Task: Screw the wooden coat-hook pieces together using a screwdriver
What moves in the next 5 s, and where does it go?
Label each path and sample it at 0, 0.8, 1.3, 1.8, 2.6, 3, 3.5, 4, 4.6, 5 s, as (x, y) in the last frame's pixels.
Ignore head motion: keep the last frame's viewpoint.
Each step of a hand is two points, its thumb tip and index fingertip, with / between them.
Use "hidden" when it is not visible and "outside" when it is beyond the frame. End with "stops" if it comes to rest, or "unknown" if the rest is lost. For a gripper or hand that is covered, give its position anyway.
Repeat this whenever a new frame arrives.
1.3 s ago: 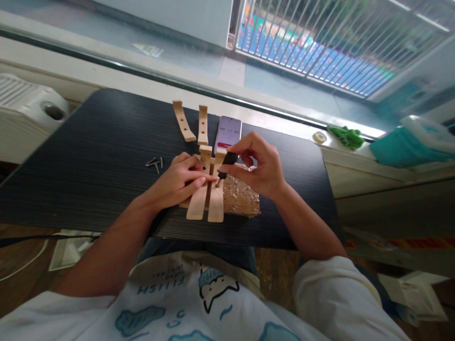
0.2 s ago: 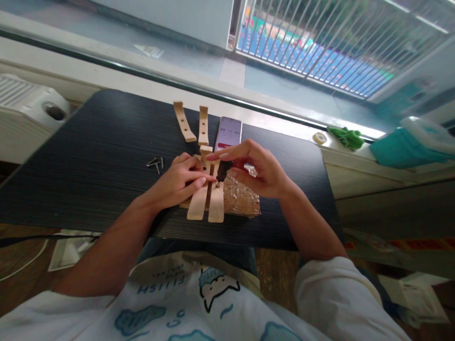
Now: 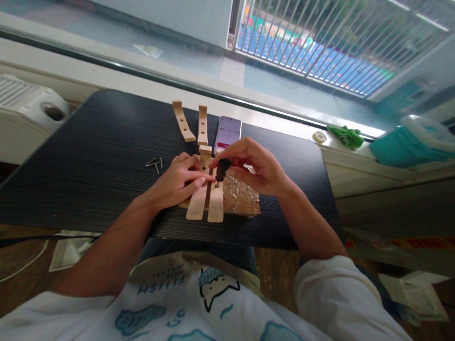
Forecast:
right hand: (227, 170)/(216, 157) (223, 171)/(216, 163) (221, 175)/(219, 161) (218, 173)/(225, 159) (216, 170)/(226, 160) (218, 168)/(222, 160) (229, 170)/(221, 162) (222, 171)/(211, 161) (220, 167)/(217, 155) (217, 171)/(217, 158)

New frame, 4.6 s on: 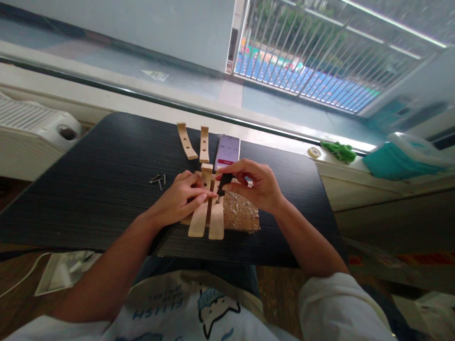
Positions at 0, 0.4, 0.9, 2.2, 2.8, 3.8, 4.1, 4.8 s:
left hand: (205, 194)/(217, 195) (206, 194)/(216, 197) (206, 194)/(215, 197) (206, 194)/(215, 197) (206, 194)/(213, 199) stops
right hand: (221, 186)/(218, 175) (218, 190)/(218, 178) (214, 194)/(221, 180) (224, 194)/(212, 184) (219, 190)/(215, 179) (215, 196)/(224, 181) (218, 199)/(220, 184) (224, 192)/(212, 183)

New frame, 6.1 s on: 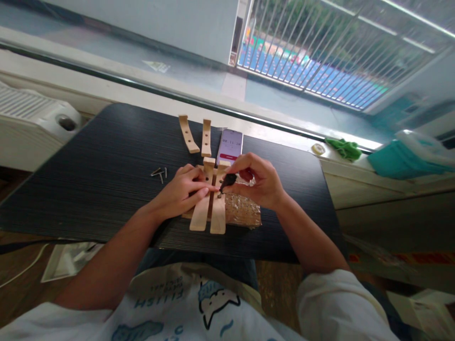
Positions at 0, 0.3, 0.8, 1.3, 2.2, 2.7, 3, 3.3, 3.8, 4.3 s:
left hand: (208, 189)/(212, 196) (208, 189)/(214, 194) (208, 188)/(214, 193) (208, 189)/(218, 191) (208, 188)/(220, 190) (208, 188)/(210, 197) (207, 189)/(215, 193) (208, 188)/(215, 193) (208, 188)/(217, 193) (208, 188)/(211, 197)
right hand: (222, 191)/(226, 175) (218, 186)/(228, 174) (219, 179)/(231, 174) (217, 177)/(225, 168) (232, 185)/(226, 172) (229, 186)/(220, 175) (226, 187)/(223, 170) (221, 190)/(224, 170) (219, 183)/(224, 169) (219, 184)/(225, 166)

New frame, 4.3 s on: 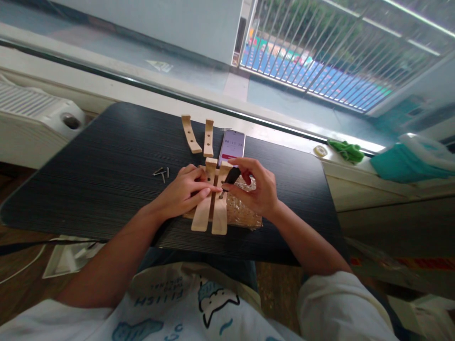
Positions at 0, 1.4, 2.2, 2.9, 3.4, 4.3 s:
black-handled screwdriver: (230, 178) (265, 170) (273, 168) (270, 169) (260, 175) (233, 181)
left hand: (210, 188)/(212, 197) (208, 189)/(221, 190) (208, 187)/(220, 189) (202, 177)/(210, 183) (208, 185)/(217, 188) (208, 187)/(218, 189)
right hand: (221, 185)/(228, 167) (265, 168)/(267, 163) (276, 164)/(275, 161) (274, 165)/(273, 161) (257, 175)/(259, 167) (227, 188)/(226, 172)

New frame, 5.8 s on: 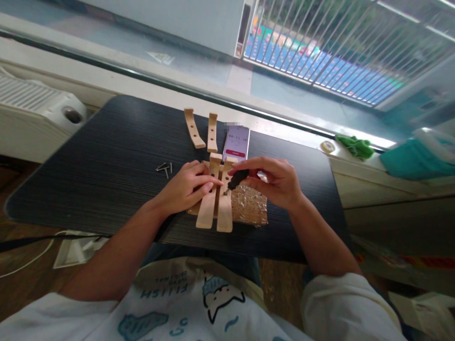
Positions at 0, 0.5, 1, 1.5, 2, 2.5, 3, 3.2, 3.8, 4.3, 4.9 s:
right hand: (239, 181)/(230, 170) (231, 187)/(235, 169) (231, 186)/(238, 172) (240, 186)/(231, 170) (235, 188)/(230, 171) (228, 184)/(235, 167) (230, 182)/(236, 166) (243, 179)/(232, 171) (238, 185)/(231, 169) (231, 186)/(238, 168) (233, 187)/(233, 170)

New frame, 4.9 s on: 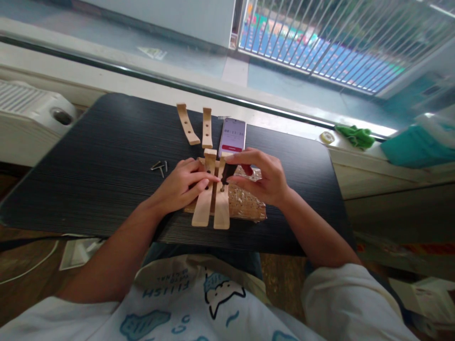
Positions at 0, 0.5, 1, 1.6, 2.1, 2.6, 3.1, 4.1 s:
right hand: (227, 183)/(225, 165) (234, 178)/(225, 160) (229, 181)/(226, 162) (223, 177)/(230, 159) (234, 176)/(222, 164) (233, 180)/(221, 165) (223, 184)/(229, 162) (234, 178)/(225, 167)

